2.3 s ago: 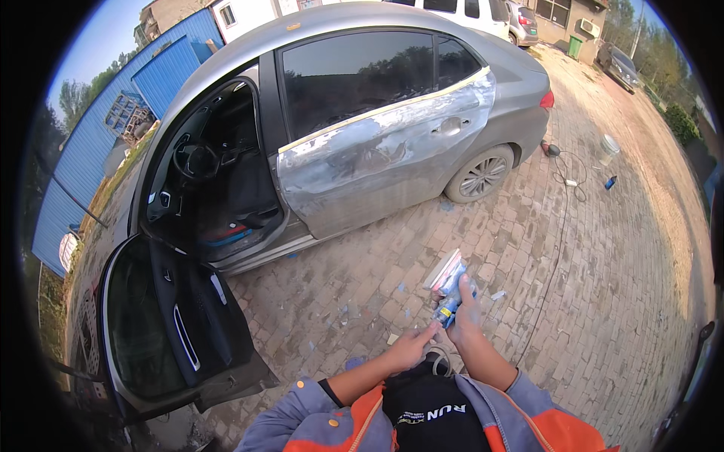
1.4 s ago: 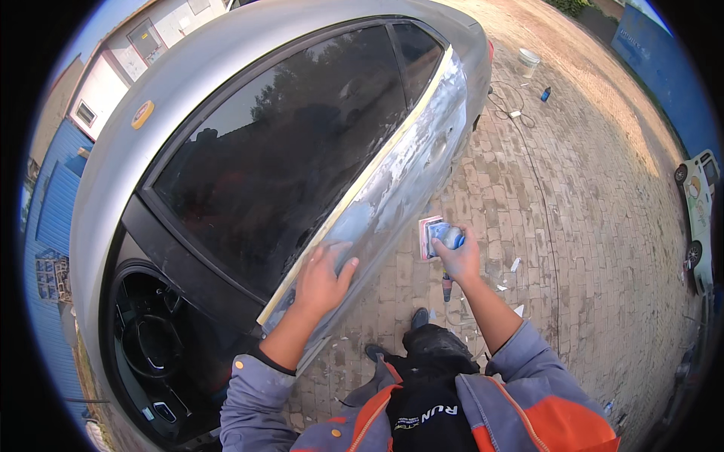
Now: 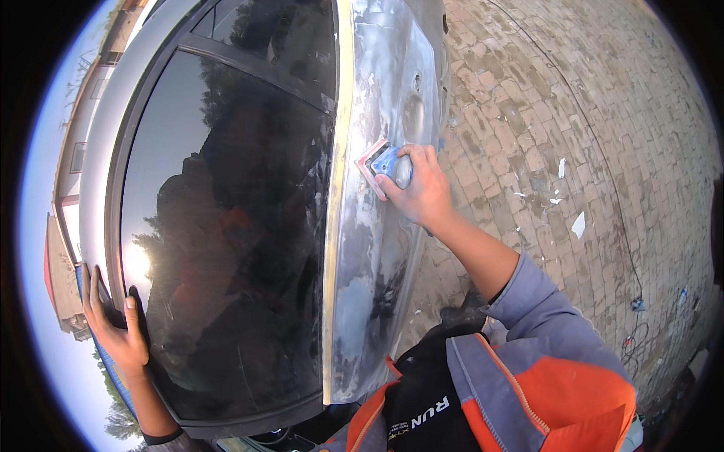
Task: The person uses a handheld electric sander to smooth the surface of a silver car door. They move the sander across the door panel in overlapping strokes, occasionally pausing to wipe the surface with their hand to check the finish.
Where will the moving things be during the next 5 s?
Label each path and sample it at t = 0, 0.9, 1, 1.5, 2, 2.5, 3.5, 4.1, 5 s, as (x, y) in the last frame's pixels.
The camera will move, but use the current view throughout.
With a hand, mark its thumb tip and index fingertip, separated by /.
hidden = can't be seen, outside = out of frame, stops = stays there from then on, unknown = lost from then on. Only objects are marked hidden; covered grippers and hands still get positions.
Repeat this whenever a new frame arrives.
blue handheld sander: (386, 167) (392, 244) (393, 226) (386, 246) (376, 219) (371, 126) (377, 119) (384, 108) (372, 120)
right hand: (383, 181)/(402, 155) (386, 257)/(404, 231) (388, 242)/(407, 216) (383, 260)/(402, 235) (376, 239)/(391, 213) (371, 142)/(384, 113) (388, 138)/(380, 106) (396, 125)/(388, 95) (385, 138)/(377, 107)

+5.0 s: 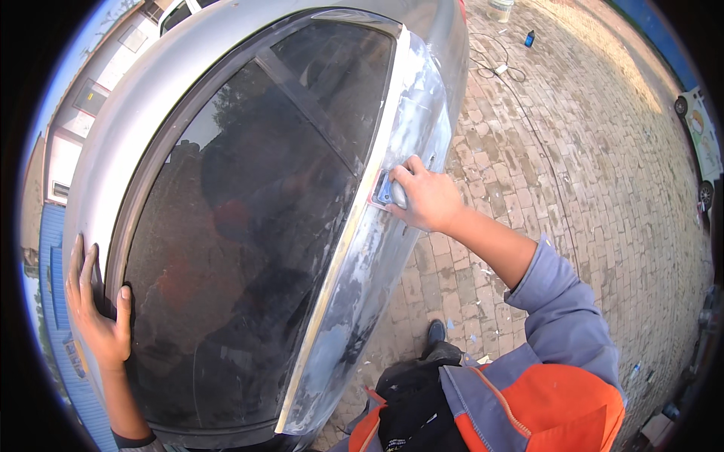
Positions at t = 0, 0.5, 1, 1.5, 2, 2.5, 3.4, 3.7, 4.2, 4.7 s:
blue handheld sander: (388, 190) (411, 138) (401, 177) (408, 151) (406, 173) (409, 164) (396, 246) (392, 245) (368, 283) (364, 268)
right hand: (395, 209)/(395, 180) (414, 155)/(415, 127) (408, 197)/(412, 168) (409, 170)/(418, 143) (403, 188)/(418, 163) (404, 177)/(425, 157) (388, 259)/(411, 241) (385, 259)/(408, 240) (367, 301)/(380, 279) (365, 288)/(375, 264)

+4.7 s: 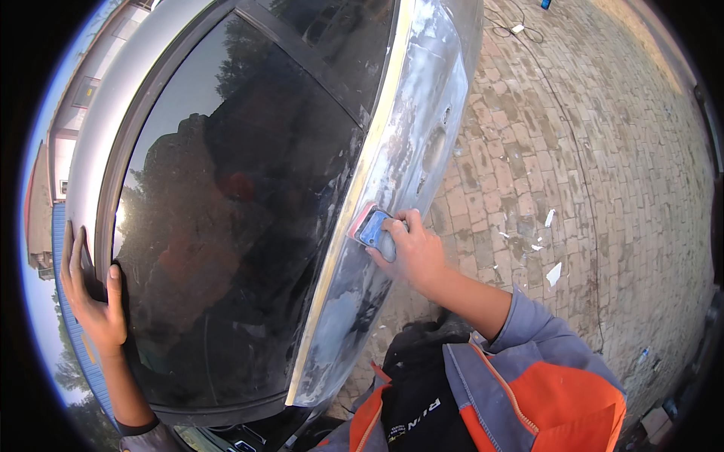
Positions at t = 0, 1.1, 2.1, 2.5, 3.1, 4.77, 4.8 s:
blue handheld sander: (374, 229) (408, 239) (392, 263) (387, 268) (385, 229) (457, 317) (459, 325)
silver car door with sanded patches: (343, 223) (322, 219) (316, 220) (317, 221) (330, 221) (341, 233) (341, 233)
left hand: (105, 266)/(79, 230) (99, 263)/(73, 229) (97, 258)/(72, 227) (97, 259)/(73, 224) (97, 258)/(74, 228) (382, 355)/(357, 304) (413, 363)/(386, 305)
right hand: (375, 252)/(386, 224) (400, 247)/(422, 236) (385, 267)/(408, 262) (379, 276)/(404, 264) (379, 245)/(402, 224) (477, 288)/(445, 284) (482, 300)/(447, 295)

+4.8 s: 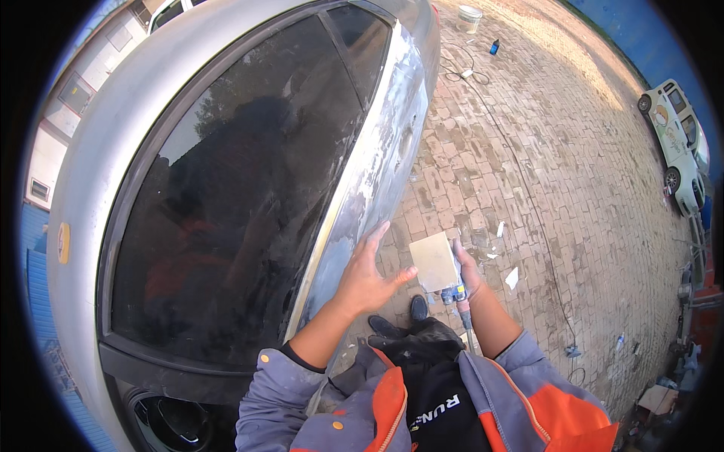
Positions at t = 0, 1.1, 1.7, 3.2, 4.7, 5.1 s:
blue handheld sander: (441, 269) (457, 282) (481, 196) (407, 157) (405, 161) (402, 164)
silver car door with sanded patches: (337, 203) (337, 203) (337, 203) (324, 182) stops
left hand: (416, 270)/(387, 222) (460, 265)/(443, 244) (482, 173)/(469, 169) (382, 166)/(374, 137) stops
right hand: (457, 238)/(426, 246) (461, 240)/(426, 248) (470, 176)/(451, 189) (406, 169)/(412, 158) (405, 171)/(411, 160) (403, 172)/(409, 162)

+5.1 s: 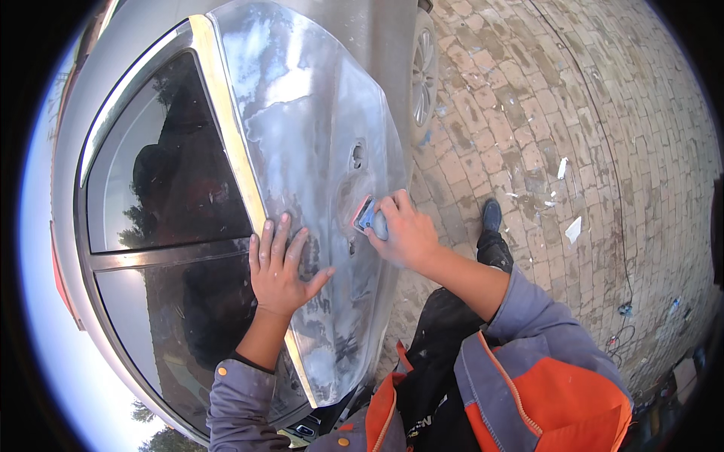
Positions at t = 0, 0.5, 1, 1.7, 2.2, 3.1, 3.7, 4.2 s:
blue handheld sander: (370, 218) (365, 226) (361, 205) (357, 207) (364, 201) (367, 197) (367, 195) (360, 208)
right hand: (371, 234)/(381, 208) (367, 237)/(380, 213) (361, 222)/(373, 202) (363, 229)/(367, 215) (370, 224)/(369, 203) (371, 216)/(375, 198) (368, 217)/(371, 197) (369, 227)/(368, 209)

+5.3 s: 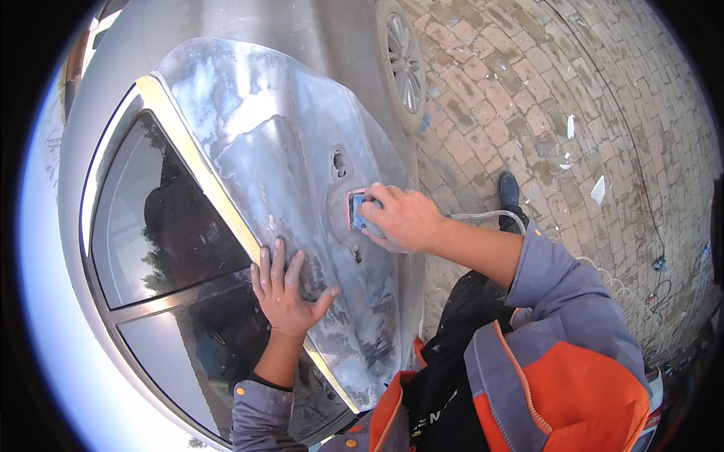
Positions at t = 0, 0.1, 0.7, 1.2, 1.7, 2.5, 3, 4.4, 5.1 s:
blue handheld sander: (361, 211) (355, 213) (372, 212) (372, 208) (359, 201) (362, 200) (355, 201) (378, 191) (383, 213)
right hand: (371, 231)/(369, 211) (364, 234)/(364, 213) (380, 232)/(377, 207) (381, 226)/(383, 203) (369, 221)/(370, 204) (369, 221)/(370, 203) (369, 225)/(364, 210) (380, 213)/(391, 192) (389, 230)/(398, 208)

